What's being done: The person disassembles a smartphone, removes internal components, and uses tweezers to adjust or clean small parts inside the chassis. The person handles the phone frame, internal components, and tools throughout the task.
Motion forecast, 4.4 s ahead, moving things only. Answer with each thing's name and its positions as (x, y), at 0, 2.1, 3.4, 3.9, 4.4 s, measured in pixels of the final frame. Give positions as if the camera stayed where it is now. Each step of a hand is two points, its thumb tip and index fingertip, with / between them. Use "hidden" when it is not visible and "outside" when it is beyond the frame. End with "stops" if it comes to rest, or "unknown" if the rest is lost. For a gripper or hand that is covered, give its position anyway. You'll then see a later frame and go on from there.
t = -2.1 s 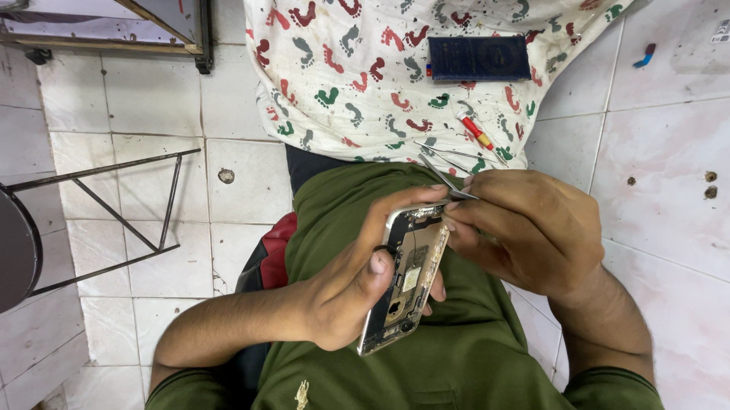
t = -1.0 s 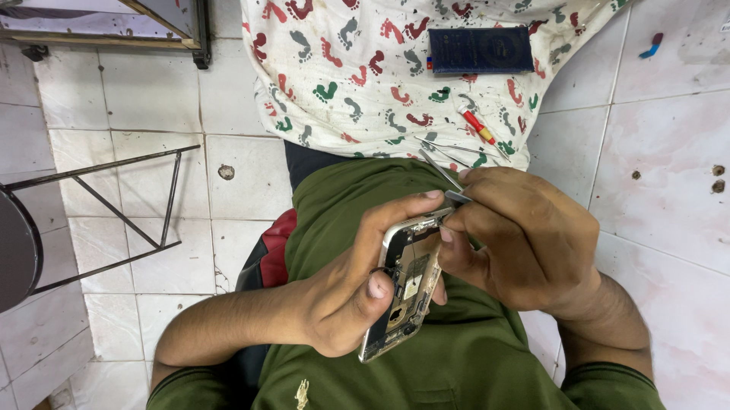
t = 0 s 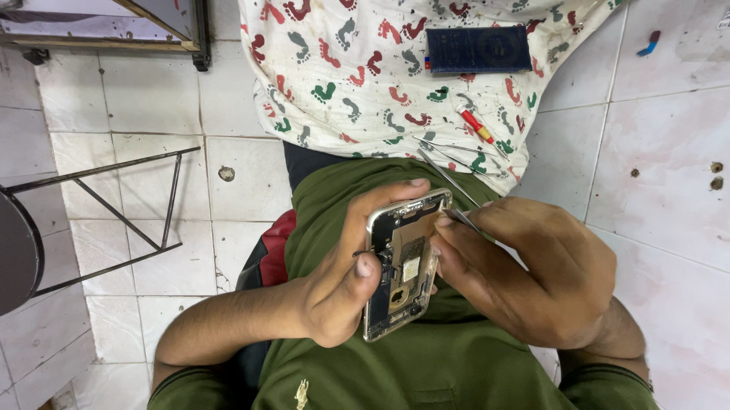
open smartphone chassis: (406, 265) (373, 214) (365, 216) (365, 225) (367, 227)
small flat metal blade: (462, 219) hidden (398, 172) (401, 180) (405, 185)
left hand: (367, 256)/(412, 188) (381, 184)/(366, 153) (383, 209)/(363, 177) (385, 214)/(366, 178) (385, 214)/(370, 184)

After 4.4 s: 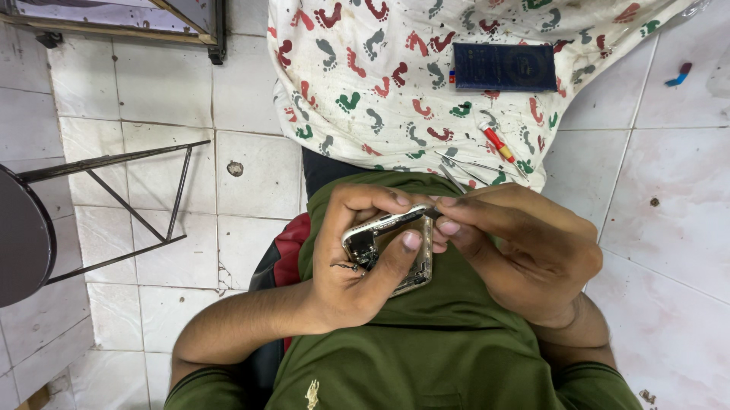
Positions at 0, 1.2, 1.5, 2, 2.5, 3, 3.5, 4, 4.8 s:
open smartphone chassis: (394, 249) (395, 250) (398, 244) (391, 243) (392, 247) (396, 251) (399, 246) (397, 232) (399, 234)
small flat metal blade: (433, 212) (436, 220) hidden hidden hidden (442, 245) (440, 239) (440, 228) (439, 211)
left hand: (411, 238)/(399, 209) (408, 238)/(400, 212) (412, 238)/(403, 212) (418, 237)/(403, 221) (416, 246)/(402, 230) (423, 255)/(406, 233) (425, 248)/(408, 225) (416, 214)/(408, 191) (424, 222)/(408, 200)
right hand: (451, 222)/(455, 199) (454, 232)/(457, 211) (448, 246)/(450, 222) (450, 238)/(448, 225) (453, 248)/(454, 227) (457, 251)/(454, 232) (457, 244)/(453, 221) (444, 216)/(441, 197) (453, 220)/(486, 179)

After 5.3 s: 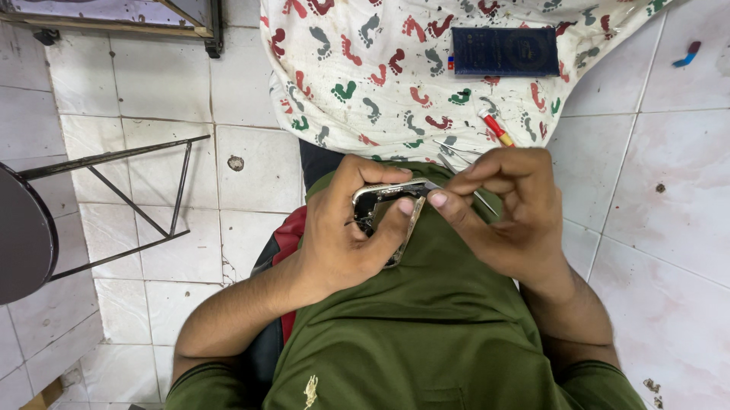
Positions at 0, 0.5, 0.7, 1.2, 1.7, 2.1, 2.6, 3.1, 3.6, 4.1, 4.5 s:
open smartphone chassis: (389, 218) (388, 218) (386, 219) (390, 222) (390, 219) (375, 212) (387, 210) (393, 224) (394, 233) (395, 229) (395, 224)
small flat metal blade: (431, 188) (426, 195) (427, 196) (428, 200) (425, 195) (434, 186) (438, 185) (442, 185) (447, 206) (451, 162) (445, 162)
left hand: (408, 203)/(396, 176) (405, 203)/(392, 178) (407, 202)/(390, 182) (410, 210)/(398, 187) (407, 206)/(396, 181) (375, 160)/(386, 142) (379, 175)/(397, 137) (375, 246)/(410, 169) (355, 260)/(413, 178) (346, 228)/(416, 170) (346, 203)/(407, 148)
right hand: (441, 197)/(479, 166) (430, 205)/(472, 189) (434, 207)/(476, 186) (440, 207)/(482, 172) (439, 199)/(476, 162) (449, 192)/(487, 163) (443, 200)/(429, 184) (420, 224)/(430, 188) (411, 218)/(425, 194) (410, 198)/(436, 175) (409, 187)/(425, 174)

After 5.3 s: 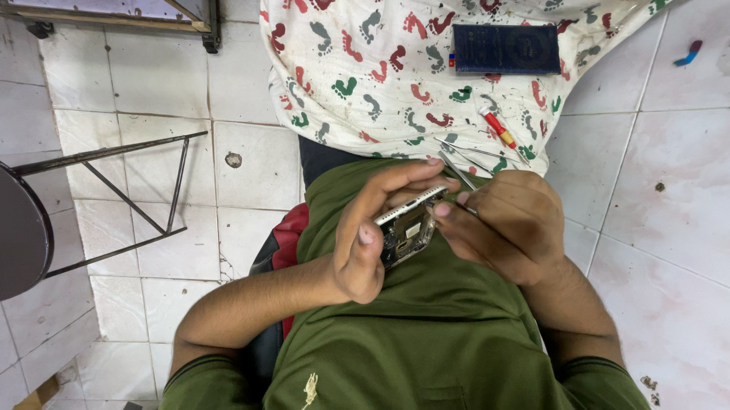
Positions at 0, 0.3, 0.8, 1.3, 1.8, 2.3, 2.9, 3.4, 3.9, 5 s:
open smartphone chassis: (408, 229) (417, 240) (423, 244) (403, 247) (402, 255) (406, 251) (410, 254) (405, 255) stops
small flat metal blade: (463, 207) (474, 223) (477, 224) (476, 177) (469, 171) (474, 175) (468, 195) hidden hidden (486, 221)
left hand: (365, 228)/(426, 164) (370, 253)/(437, 184) (374, 264)/(439, 196) (376, 192)/(428, 150) (382, 166)/(452, 165) (424, 210)/(442, 180) (442, 234)/(437, 209) (440, 234)/(433, 210) (444, 232)/(427, 208) (433, 229)/(422, 200)
right hand: (436, 216)/(442, 212) (441, 223)/(453, 232) (437, 235)/(460, 232) (442, 199)/(459, 183) (453, 206)/(461, 184) (464, 207)/(463, 190) (460, 225)/(458, 204) (453, 222)/(463, 210) (449, 219)/(458, 213) (483, 219)/(493, 206)

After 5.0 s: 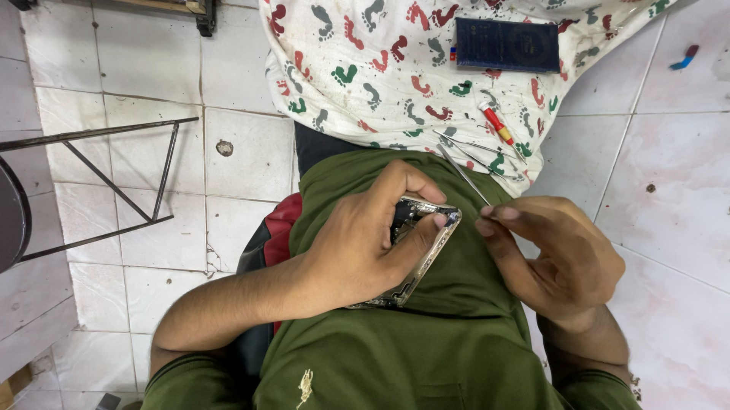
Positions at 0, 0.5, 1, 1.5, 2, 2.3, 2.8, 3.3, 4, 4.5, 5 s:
open smartphone chassis: (408, 252) (418, 252) (428, 248) (441, 257) (437, 254) (432, 243) (425, 241) (427, 240) (428, 264) (428, 264) (415, 254)
small flat metal blade: (493, 218) (452, 220) (451, 225) (461, 230) (457, 228) (455, 228) (481, 208) (480, 202) (469, 192) (468, 193) (469, 179)
left hand: (439, 225)/(428, 195) (442, 231)/(437, 204) (436, 236)/(441, 214) (430, 242)/(450, 218) (431, 239)/(444, 217) (440, 240)/(444, 212) (441, 241)/(443, 208) (446, 242)/(446, 204) (435, 225)/(446, 202) (446, 225)/(446, 206) (443, 208)/(453, 190)
right hand: (489, 216)/(501, 202) (470, 230)/(480, 216) (468, 235)/(475, 225) (472, 238)/(482, 226) (474, 245)/(463, 232) (480, 235)/(484, 217) (465, 233)/(478, 212) (467, 220)/(478, 212) (460, 213)/(470, 206) (460, 213)/(471, 205) (470, 197)/(476, 191)

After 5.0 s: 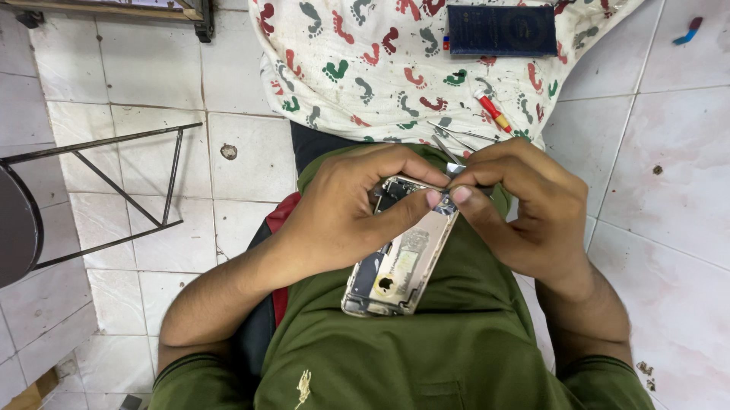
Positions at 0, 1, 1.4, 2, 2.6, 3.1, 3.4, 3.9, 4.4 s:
open smartphone chassis: (401, 248) (419, 276) (416, 279) (414, 282) stops
small flat metal blade: (455, 170) (456, 229) (451, 237) (447, 242) (446, 235) (450, 240) stops
left hand: (428, 201)/(438, 181) (424, 223)/(427, 210) (421, 233)/(420, 217) (421, 242)/(421, 218) (420, 246)/(417, 228) (424, 248)/(420, 232) (430, 254)/(425, 238) (435, 255)/(432, 230) (436, 257)/(433, 232)
right hand: (457, 189)/(462, 182) (482, 246)/(474, 231) (477, 263)/(464, 244) (461, 261)/(453, 238) (468, 245)/(474, 232) (471, 255)/(466, 240) (472, 252)/(471, 236) (474, 243)/(486, 226) (478, 249)/(490, 225)

